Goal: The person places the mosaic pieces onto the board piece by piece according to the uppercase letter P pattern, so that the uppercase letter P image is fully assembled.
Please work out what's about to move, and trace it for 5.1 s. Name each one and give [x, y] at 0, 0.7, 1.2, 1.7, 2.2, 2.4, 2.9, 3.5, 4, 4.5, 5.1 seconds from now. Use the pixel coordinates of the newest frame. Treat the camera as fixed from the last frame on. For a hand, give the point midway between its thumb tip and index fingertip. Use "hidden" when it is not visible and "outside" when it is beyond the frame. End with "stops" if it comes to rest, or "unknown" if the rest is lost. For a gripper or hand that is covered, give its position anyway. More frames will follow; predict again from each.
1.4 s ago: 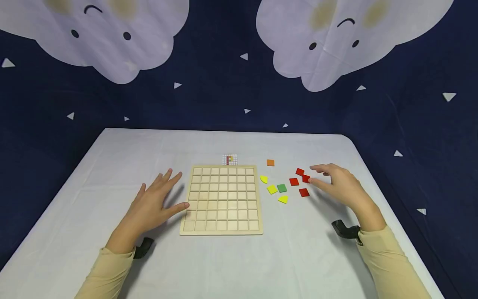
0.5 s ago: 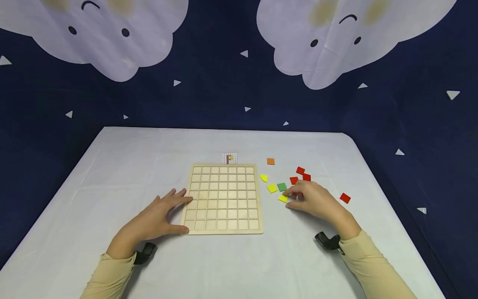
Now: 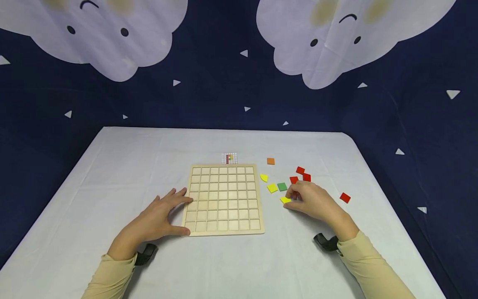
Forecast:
yellow quarter-circle tile: [285, 200] [285, 201] [284, 201] [282, 200] [270, 191] [258, 185] [240, 178] [232, 177] stops
right hand: [288, 204] [284, 203] [283, 203] [282, 203] [269, 193] [257, 187] [239, 181] [231, 179] stops

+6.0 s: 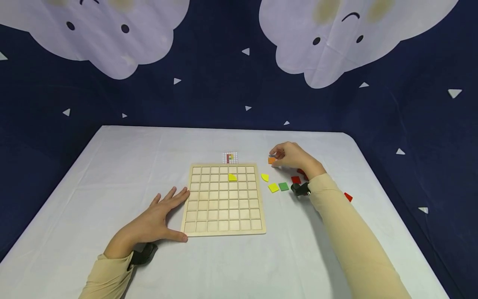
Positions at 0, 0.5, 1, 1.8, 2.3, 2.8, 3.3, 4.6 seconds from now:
orange square tile: [272, 160] [271, 161] [271, 160] [271, 160] [266, 160] [249, 161] [234, 168] [223, 177]
right hand: [271, 160] [274, 161] [274, 162] [273, 162] [269, 163] [253, 164] [237, 170] [226, 179]

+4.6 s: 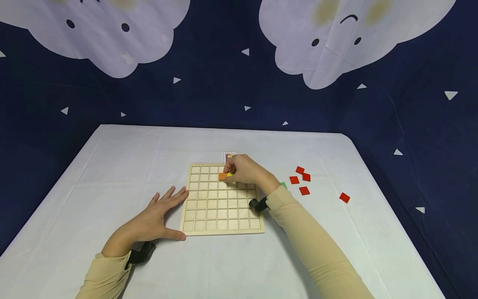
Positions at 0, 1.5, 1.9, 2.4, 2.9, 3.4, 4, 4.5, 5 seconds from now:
right hand: [225, 178] [244, 166] [281, 163] [319, 176] [348, 191] [352, 201] stops

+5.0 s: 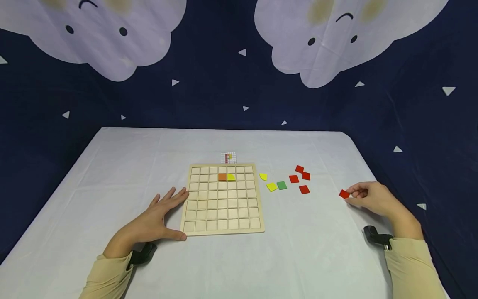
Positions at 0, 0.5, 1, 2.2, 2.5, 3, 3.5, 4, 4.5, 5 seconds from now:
red square tile: [344, 194] [331, 189] [307, 179] [246, 171] [236, 171] [221, 174] [214, 175] stops
right hand: [348, 198] [335, 193] [312, 183] [251, 173] [240, 173] [226, 176] [218, 177] stops

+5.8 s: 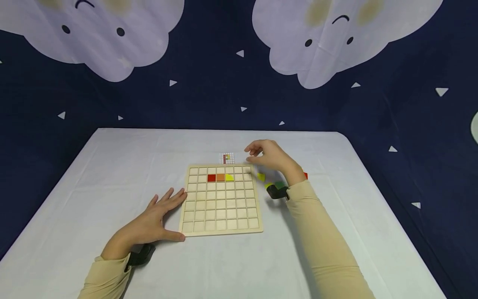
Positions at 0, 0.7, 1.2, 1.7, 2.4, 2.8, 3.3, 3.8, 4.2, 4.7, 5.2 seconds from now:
red square tile: [305, 175] [305, 175] [305, 175] [305, 175] [305, 175] [304, 175] [300, 170] [282, 167] [264, 168] [241, 173] [221, 179]
right hand: [248, 156] [283, 155] [298, 162] [304, 173] [305, 177] [306, 178] [303, 173] [284, 170] [267, 172] [243, 176] [223, 181]

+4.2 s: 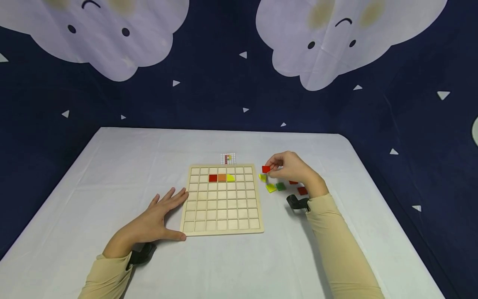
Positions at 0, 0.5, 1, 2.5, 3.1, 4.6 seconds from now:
red square tile: [266, 169] [243, 173] [222, 179] [212, 186] stops
right hand: [268, 172] [245, 176] [225, 182] [213, 187] [227, 174] [302, 171]

